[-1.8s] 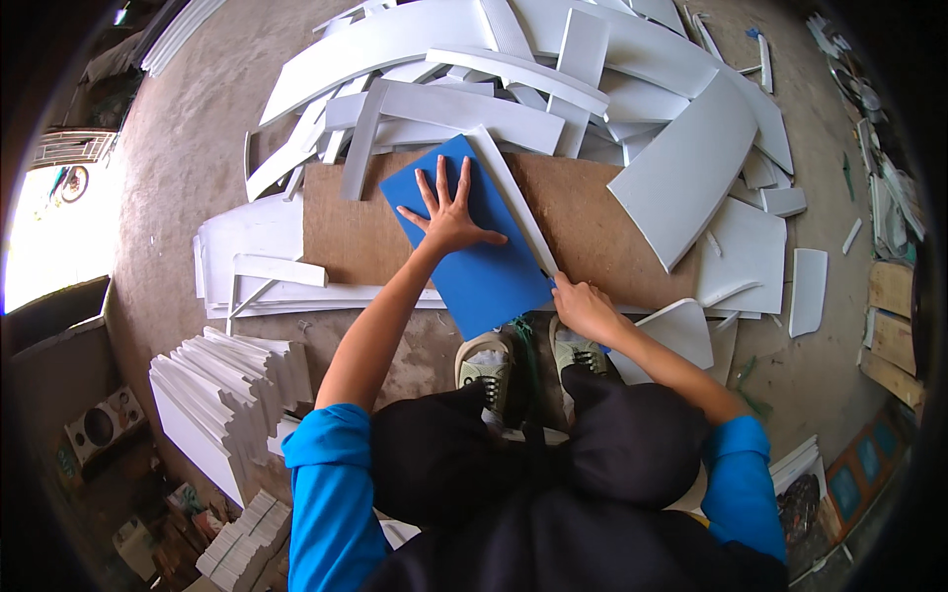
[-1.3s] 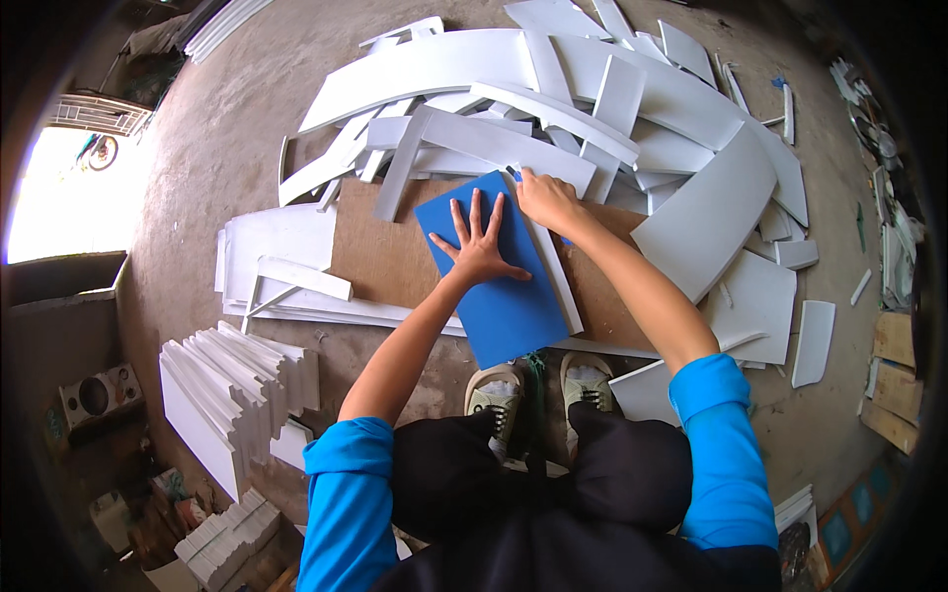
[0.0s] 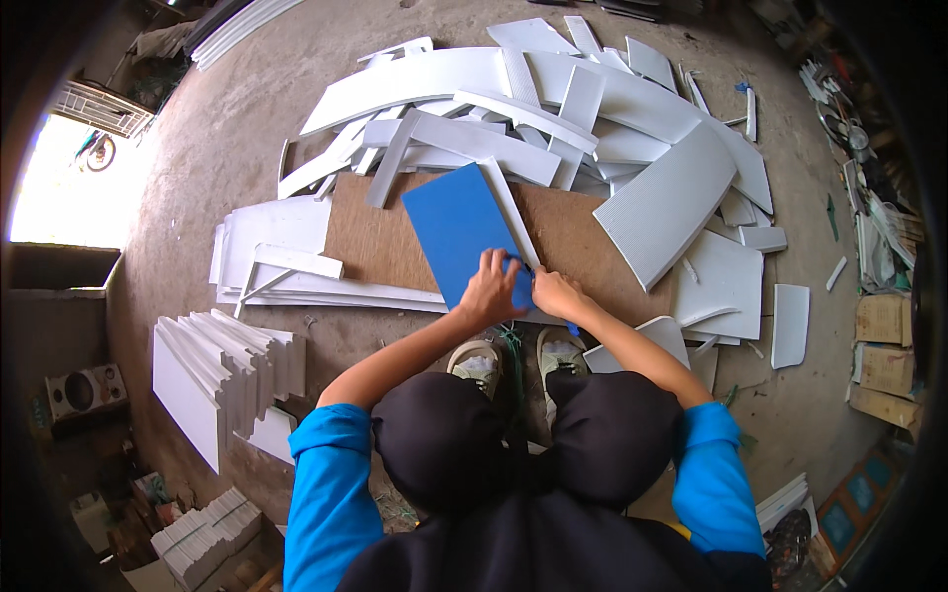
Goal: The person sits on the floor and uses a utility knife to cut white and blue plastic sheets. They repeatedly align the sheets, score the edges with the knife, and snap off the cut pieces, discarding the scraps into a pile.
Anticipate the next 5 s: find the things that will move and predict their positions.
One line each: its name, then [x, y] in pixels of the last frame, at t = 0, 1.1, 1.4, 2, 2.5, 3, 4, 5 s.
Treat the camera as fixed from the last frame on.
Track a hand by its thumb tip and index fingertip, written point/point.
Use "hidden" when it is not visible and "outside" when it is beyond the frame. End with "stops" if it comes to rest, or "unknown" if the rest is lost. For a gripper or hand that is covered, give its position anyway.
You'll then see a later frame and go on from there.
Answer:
blue rectangular template board: [465, 240] hidden hidden [458, 215] [460, 214] [454, 212] [459, 209] hidden
blue utility knife: [551, 297] [541, 280] [542, 282] [550, 284] [478, 153] [520, 222] [547, 294] [480, 157]
white rectangular foam sheet: [508, 216] [503, 189] stops
right hand: [538, 282]/[544, 280] [541, 279]/[549, 280] [542, 287]/[550, 285] [549, 281]/[558, 278] [476, 153]/[485, 151] [503, 201]/[508, 207] [547, 298]/[553, 292] [478, 155]/[484, 154]

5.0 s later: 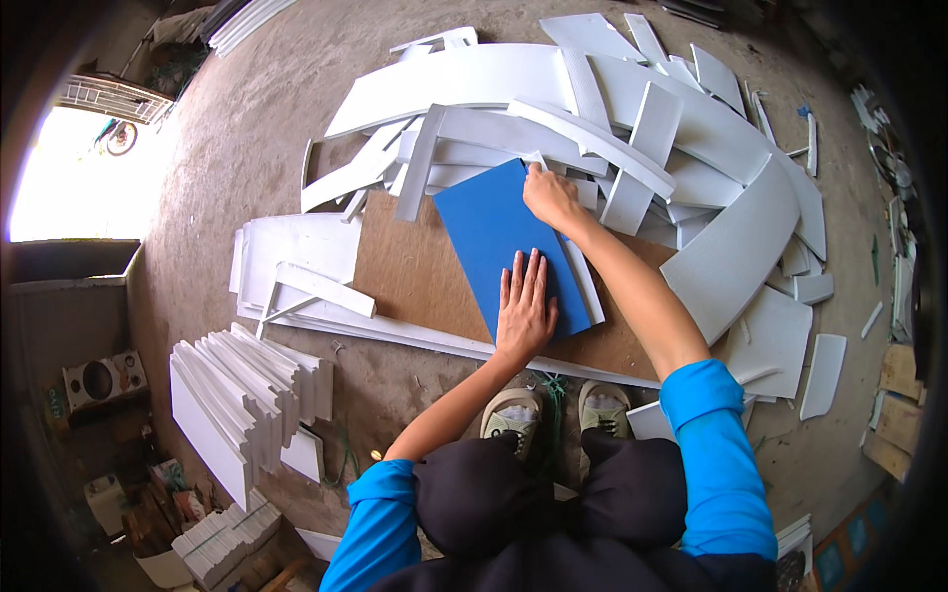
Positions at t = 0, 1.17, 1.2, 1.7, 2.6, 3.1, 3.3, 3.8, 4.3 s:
blue rectangular template board: hidden [511, 253] [511, 254] [516, 255] [453, 328] stops
blue utility knife: [530, 175] [647, 272] stops
white rectangular foam sheet: [578, 266] [578, 266] [578, 266] [535, 251] [614, 322] [727, 535] [706, 466] [638, 488] [603, 479]
right hand: [531, 179]/[538, 176] [645, 284]/[653, 279] [643, 279]/[652, 272] [569, 229]/[582, 211] [697, 122]/[692, 113] [780, 186]/[739, 169] [743, 193]/[721, 165] [680, 250]/[682, 216] [661, 270]/[665, 254]

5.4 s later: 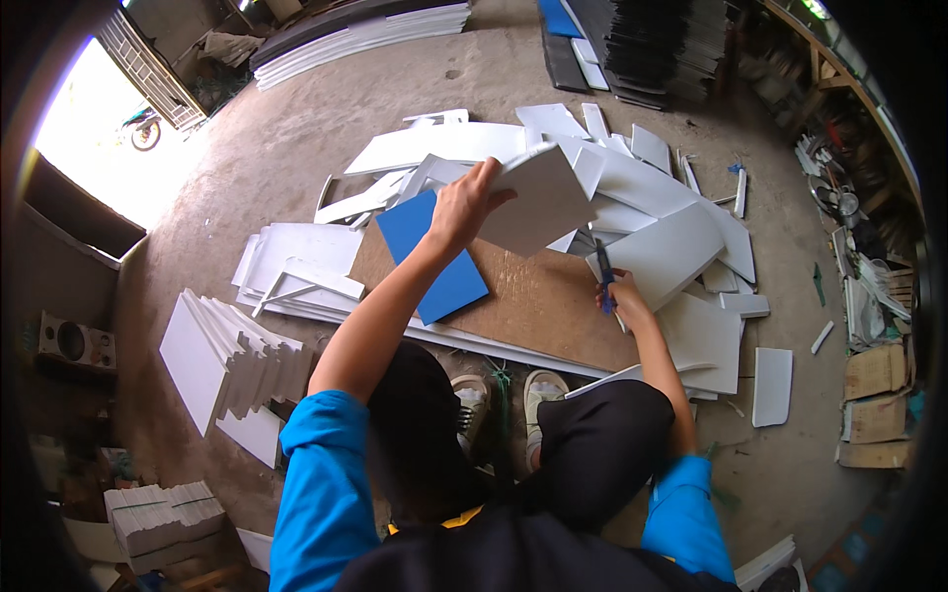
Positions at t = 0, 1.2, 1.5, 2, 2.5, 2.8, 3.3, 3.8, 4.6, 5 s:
blue utility knife: [604, 274] [559, 200] [549, 205] [536, 196] [531, 204] [530, 204] [531, 200] [529, 211] [536, 223] [535, 225]
white rectangular foam sheet: [530, 200] [478, 226] stops
left hand: [513, 195]/[493, 176] [508, 181]/[504, 168] [509, 184]/[504, 172] [512, 177]/[505, 170] [509, 175]/[505, 169] [510, 174]/[504, 169] [508, 175]/[501, 171] [507, 188]/[505, 173] stops
right hand: [607, 289]/[606, 271] [567, 221]/[575, 220] [548, 222]/[562, 218] [535, 215]/[551, 208] [527, 227]/[543, 206] [527, 223]/[542, 200] [527, 221]/[542, 201] [524, 217]/[538, 202] [528, 225]/[544, 211] [526, 213]/[541, 202]

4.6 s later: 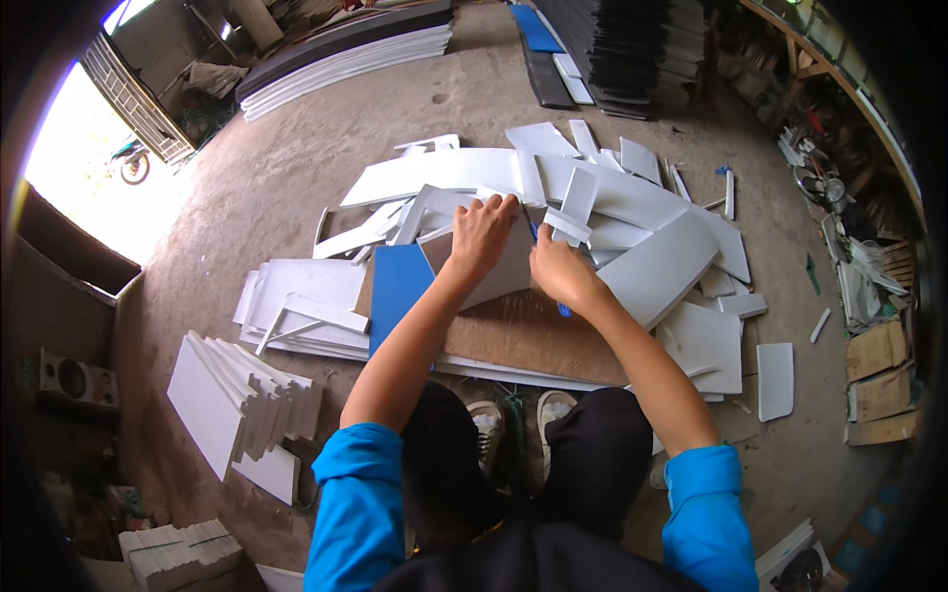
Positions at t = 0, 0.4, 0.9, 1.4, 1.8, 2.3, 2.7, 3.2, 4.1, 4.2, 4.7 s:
blue utility knife: [541, 252] [539, 253] [540, 258] [538, 257] [543, 253] [542, 260] [544, 263] [549, 269] [549, 274] [546, 276] [542, 293]
left hand: [509, 220]/[506, 206] [513, 223]/[510, 209] [511, 223]/[508, 210] [522, 216]/[514, 206] [527, 211]/[512, 201] [520, 208]/[510, 198] [525, 215]/[515, 206] [527, 216]/[510, 208] [527, 221]/[508, 213] [527, 222]/[508, 213] [531, 233]/[514, 219]
right hand: [534, 255]/[547, 240] [529, 242]/[543, 230] [531, 250]/[543, 235] [527, 245]/[536, 245] [532, 233]/[536, 233] [528, 239]/[537, 243] [530, 239]/[534, 237] [535, 248]/[541, 249] [537, 256]/[538, 253] [532, 255]/[536, 249] [525, 270]/[530, 270]

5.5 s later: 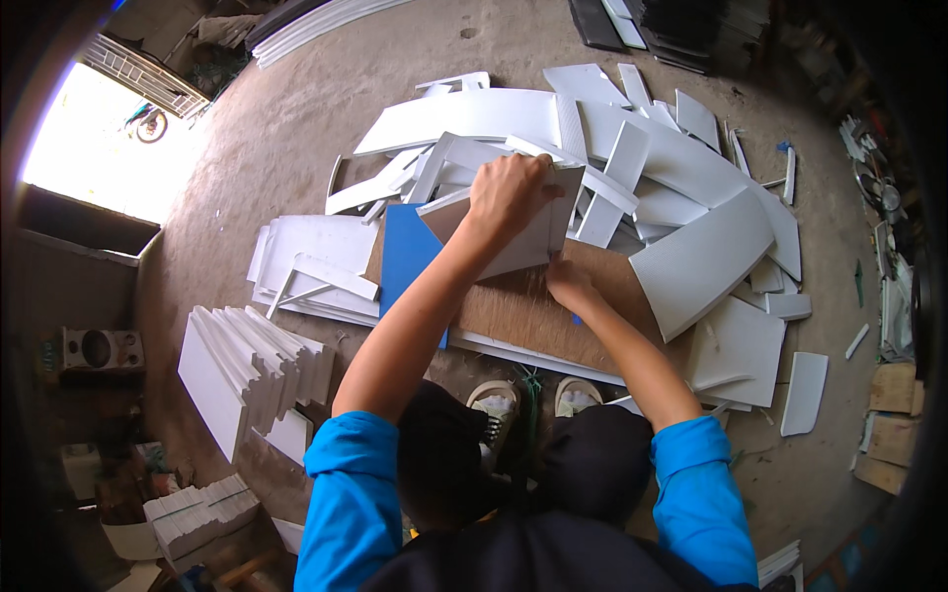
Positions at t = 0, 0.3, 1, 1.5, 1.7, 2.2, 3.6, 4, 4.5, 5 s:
blue utility knife: [566, 293] [564, 293] [568, 296] [559, 289] [569, 301] [594, 278] hidden hidden hidden [571, 336]
white rectangular foam sheet: [504, 222] [506, 223] [506, 224] [503, 219] [504, 224] [457, 222] [194, 305] [199, 389] [200, 381] [203, 376]
left hand: [563, 193]/[539, 177] [565, 192]/[539, 176] [566, 197]/[540, 182] [554, 187]/[535, 174] [549, 182]/[527, 168] [417, 164]/[404, 163] [212, 388]/[201, 371] [219, 430]/[212, 428] [239, 409]/[216, 425] [362, 328]/[328, 298]
right hand: [554, 266]/[559, 254] [553, 268]/[558, 253] [557, 268]/[559, 265] [553, 285]/[559, 280] [558, 304]/[567, 297] [596, 285]/[608, 272] [281, 317]/[295, 313] [232, 371]/[246, 346] [249, 383]/[236, 340] [431, 283]/[421, 246]

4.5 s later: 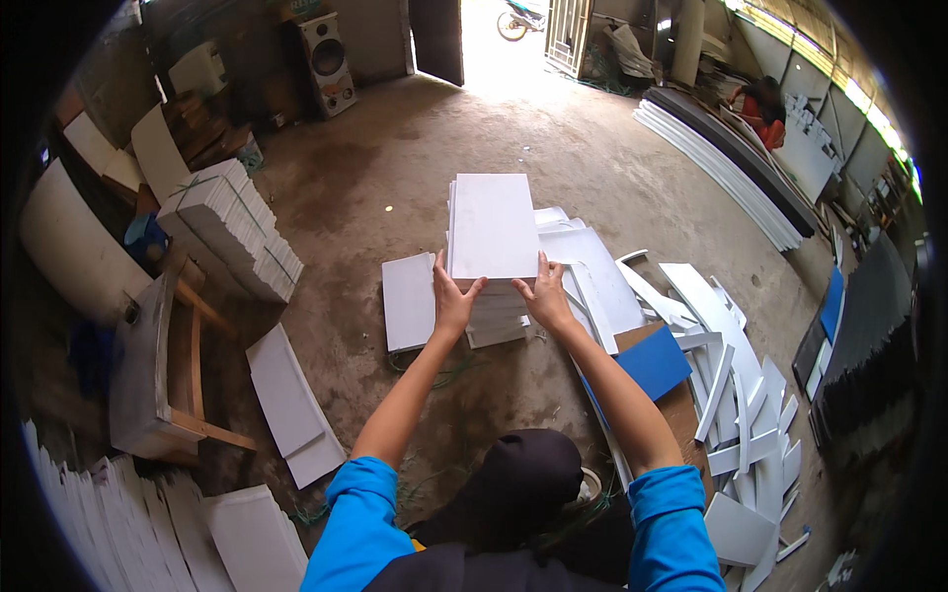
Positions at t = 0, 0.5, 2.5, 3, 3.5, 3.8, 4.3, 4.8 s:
blue rectangular template board: [640, 373] [640, 373] [640, 373] [640, 373] [642, 376] [693, 397] [698, 459] [685, 474]
blue utility knife: hidden [703, 493] [744, 554] [719, 491] [713, 489] [716, 519] stops
long white foam sheet: [738, 530] [738, 530] [709, 489] [700, 480] [700, 480] [700, 480] [700, 480] [679, 489]
left hand: [488, 281]/[441, 253] [642, 373]/[656, 340] [663, 431]/[676, 438] [627, 408]/[636, 374] [630, 387]/[628, 344] [684, 374]/[686, 363] [717, 433]/[725, 427] [657, 420]/[666, 406]
right hand: [516, 282]/[547, 254] [681, 398]/[693, 376] [706, 564]/[725, 561] [686, 508]/[705, 503] [685, 512]/[705, 507] [715, 537]/[728, 545] [720, 490]/[732, 490] [716, 505]/[728, 504]

